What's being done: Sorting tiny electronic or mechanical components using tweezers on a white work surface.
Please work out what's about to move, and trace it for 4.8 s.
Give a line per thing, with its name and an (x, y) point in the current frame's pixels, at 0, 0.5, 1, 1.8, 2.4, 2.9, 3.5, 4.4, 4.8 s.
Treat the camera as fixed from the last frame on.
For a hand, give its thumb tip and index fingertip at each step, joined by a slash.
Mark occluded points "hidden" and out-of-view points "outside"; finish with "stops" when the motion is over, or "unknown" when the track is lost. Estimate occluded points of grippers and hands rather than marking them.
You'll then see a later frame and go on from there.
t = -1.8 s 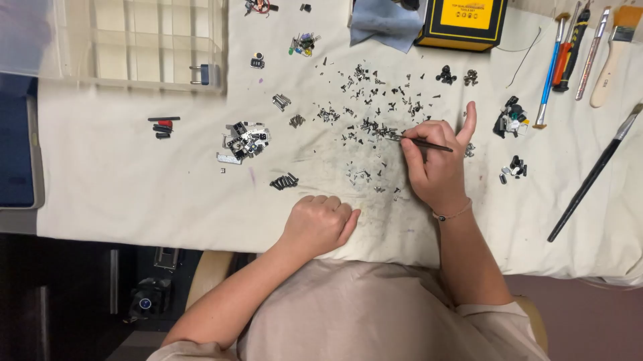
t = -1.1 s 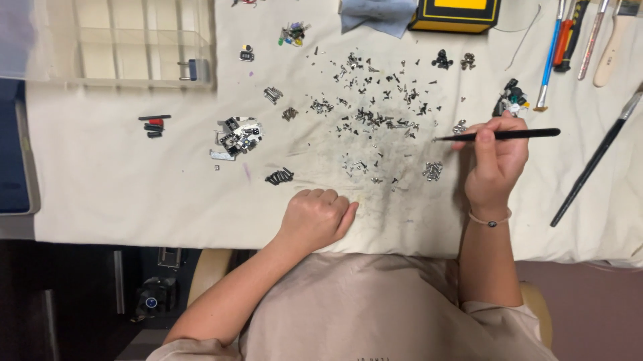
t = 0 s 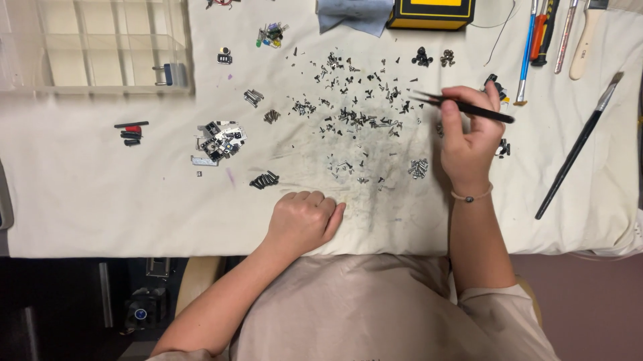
black tweezers: (465, 107) (385, 90) (393, 99) (363, 82) (482, 165) (482, 168) (439, 131) (481, 151) (479, 173)
right hand: (447, 100)/(445, 98) (363, 88)/(361, 80) (374, 97)/(375, 90) (348, 79)/(346, 75) (455, 160)/(456, 157) (461, 165)/(460, 162) (423, 130)/(422, 126) (457, 146)/(460, 148) (461, 169)/(461, 170)

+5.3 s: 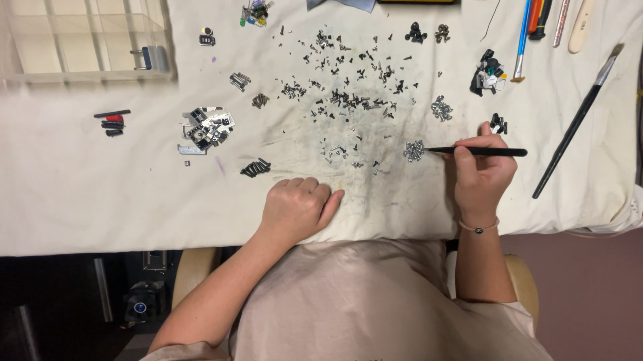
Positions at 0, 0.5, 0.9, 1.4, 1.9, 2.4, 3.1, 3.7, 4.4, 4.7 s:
black tweezers: (476, 151) (467, 139) (378, 111) (404, 100) (473, 159) (479, 162) (400, 101) (419, 104) (414, 114) (401, 106)
right hand: (461, 146)/(459, 148) (452, 133)/(452, 130) (357, 108)/(354, 104) (385, 98)/(383, 97) (459, 153)/(457, 155) (463, 156)/(460, 156) (384, 100)/(384, 99) (400, 104)/(401, 102) (393, 116)/(392, 116) (383, 106)/(382, 105)

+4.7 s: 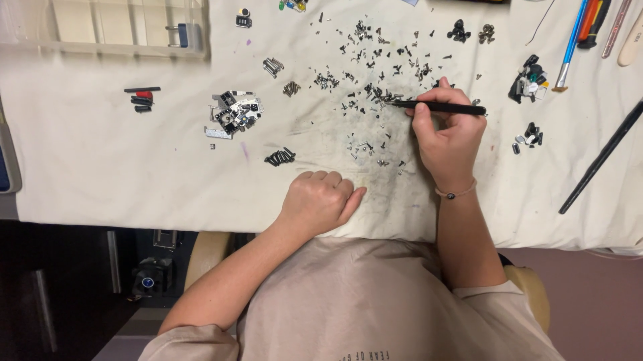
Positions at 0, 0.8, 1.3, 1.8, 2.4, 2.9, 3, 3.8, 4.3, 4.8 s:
black tweezers: (439, 106) (463, 96) (424, 111) (444, 106) (425, 111) (435, 105) (442, 104) (424, 110) (470, 106) (496, 76)
right hand: (420, 104)/(420, 103) (448, 91)/(462, 83) (408, 109)/(408, 111) (430, 102)/(431, 104) (410, 106)/(409, 110) (419, 102)/(420, 99) (426, 101)/(429, 97) (409, 105)/(416, 107) (455, 98)/(462, 97) (483, 71)/(480, 62)

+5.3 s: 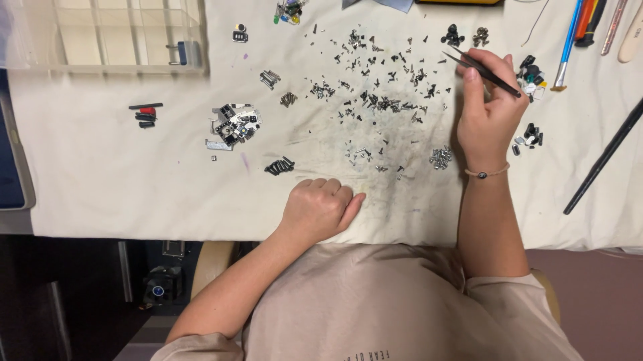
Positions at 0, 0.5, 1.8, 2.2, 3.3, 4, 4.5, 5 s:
black tweezers: (484, 72) (494, 89) (462, 102) (516, 163) (502, 161) (413, 166) (389, 177) (487, 182)
right hand: (472, 68)/(468, 57) (485, 86)/(479, 85) (444, 97)/(437, 99) (503, 152)/(494, 152) (493, 152)/(484, 153) (394, 160)/(391, 160) (372, 173)/(372, 168) (473, 170)/(477, 166)

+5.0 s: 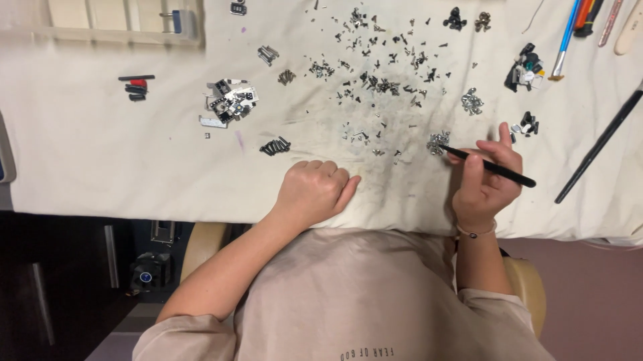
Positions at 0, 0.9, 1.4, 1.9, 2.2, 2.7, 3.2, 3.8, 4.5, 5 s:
black tweezers: (486, 165) (490, 177) (502, 169) (507, 163) (530, 179) (479, 178) (509, 171) (475, 175) (445, 164) (513, 154)
right hand: (473, 153)/(477, 149) (484, 166)/(494, 160) (504, 161)/(511, 148) (518, 161)/(500, 153) (517, 163)/(525, 172) (463, 168)/(461, 164) (497, 168)/(482, 143) (477, 165)/(470, 166) (419, 146)/(440, 155) (494, 136)/(510, 148)

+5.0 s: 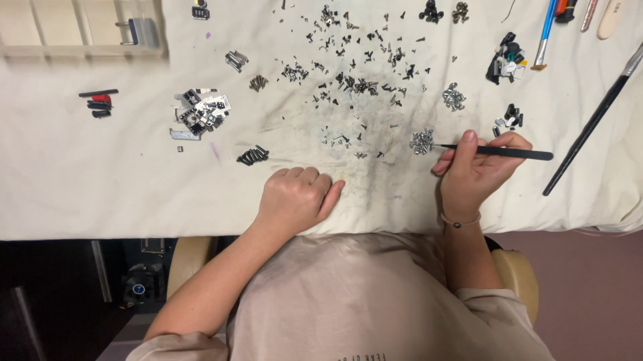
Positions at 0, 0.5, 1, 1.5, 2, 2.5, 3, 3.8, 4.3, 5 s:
black tweezers: (494, 150) (488, 147) (410, 169) (400, 165) (494, 157) (493, 161) (380, 151) (393, 133) (346, 81) (256, 5)
long silver screw: hidden hidden hidden hidden hidden hidden hidden (339, 140) (290, 106) (229, 55)
right hand: (475, 133)/(491, 144) (471, 130)/(489, 135) (392, 159)/(404, 162) (380, 154)/(390, 159) (486, 142)/(493, 149) (490, 149)/(493, 153) (347, 148)/(354, 144) (372, 124)/(374, 132) (322, 73)/(328, 75) (235, 13)/(241, 19)

